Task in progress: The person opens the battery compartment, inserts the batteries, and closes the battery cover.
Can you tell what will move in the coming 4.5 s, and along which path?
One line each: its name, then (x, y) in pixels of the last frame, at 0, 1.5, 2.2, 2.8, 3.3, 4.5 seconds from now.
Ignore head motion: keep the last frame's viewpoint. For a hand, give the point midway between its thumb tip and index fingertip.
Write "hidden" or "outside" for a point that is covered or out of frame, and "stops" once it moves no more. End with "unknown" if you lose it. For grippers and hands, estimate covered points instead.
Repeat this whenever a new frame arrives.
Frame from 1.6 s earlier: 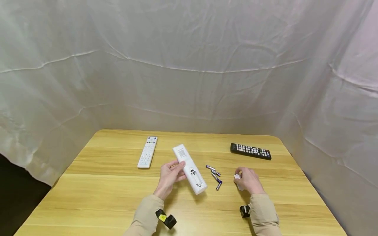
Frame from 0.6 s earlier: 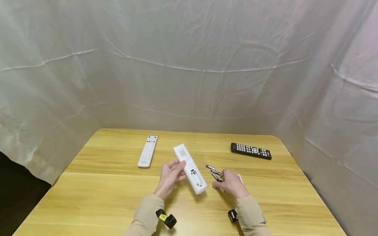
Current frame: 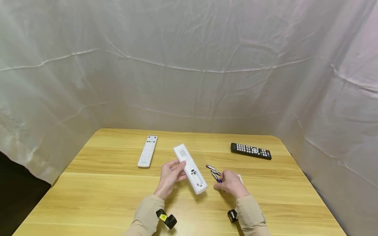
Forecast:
blue and silver battery: (220, 183) (219, 174) (206, 168) (199, 171) (196, 175) (195, 174)
right hand: (219, 185) (219, 177) (205, 168) (198, 172) (195, 177) (195, 177)

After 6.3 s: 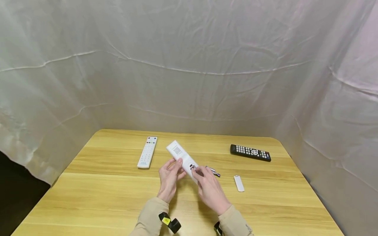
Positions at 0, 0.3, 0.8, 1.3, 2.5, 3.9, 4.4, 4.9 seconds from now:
blue and silver battery: hidden hidden hidden (213, 179) (212, 177) (209, 175) (207, 170) (201, 174)
right hand: (196, 176) (195, 176) (206, 168) (217, 172) (215, 182) (212, 179) (209, 172) (205, 177)

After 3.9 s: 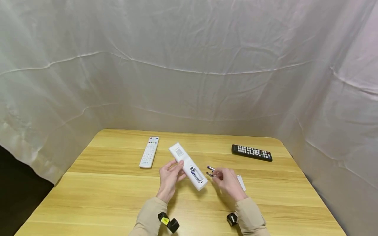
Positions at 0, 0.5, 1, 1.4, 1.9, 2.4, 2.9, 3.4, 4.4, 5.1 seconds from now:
blue and silver battery: (211, 174) (208, 169) (203, 173) (202, 175) (199, 176) (199, 175) (199, 175) (199, 176) (200, 178) (201, 179)
right hand: (213, 179) (211, 171) (207, 176) (205, 178) (203, 178) (201, 179) (201, 180) (203, 182) stops

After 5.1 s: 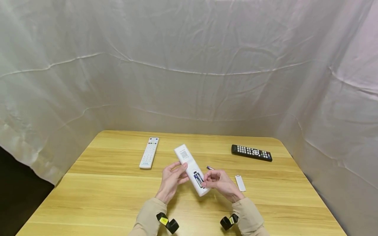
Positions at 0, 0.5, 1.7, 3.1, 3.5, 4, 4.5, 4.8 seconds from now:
right hand: (204, 184) (204, 184) (208, 178) (236, 177) (237, 178) (237, 179) (235, 176) (233, 175)

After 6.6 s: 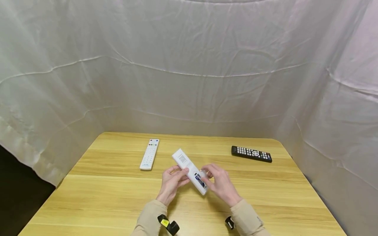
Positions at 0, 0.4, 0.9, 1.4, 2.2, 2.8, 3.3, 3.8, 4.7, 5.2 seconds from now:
long white remote control: (191, 172) (191, 172) (192, 172) (192, 171) (193, 170) (193, 169) (192, 168) (192, 169) (188, 167) (177, 162)
left hand: (187, 169) (188, 168) (189, 169) (190, 168) (189, 167) (189, 166) (187, 167) (187, 167) (182, 160) (177, 152)

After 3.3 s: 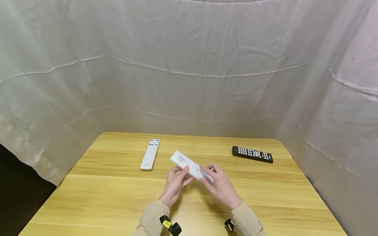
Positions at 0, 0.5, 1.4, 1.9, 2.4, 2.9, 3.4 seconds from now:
long white remote control: (193, 168) (192, 169) (189, 167) (177, 162) (170, 156) stops
left hand: (188, 167) (187, 168) (183, 161) (177, 152) (175, 148) (173, 151) (173, 152)

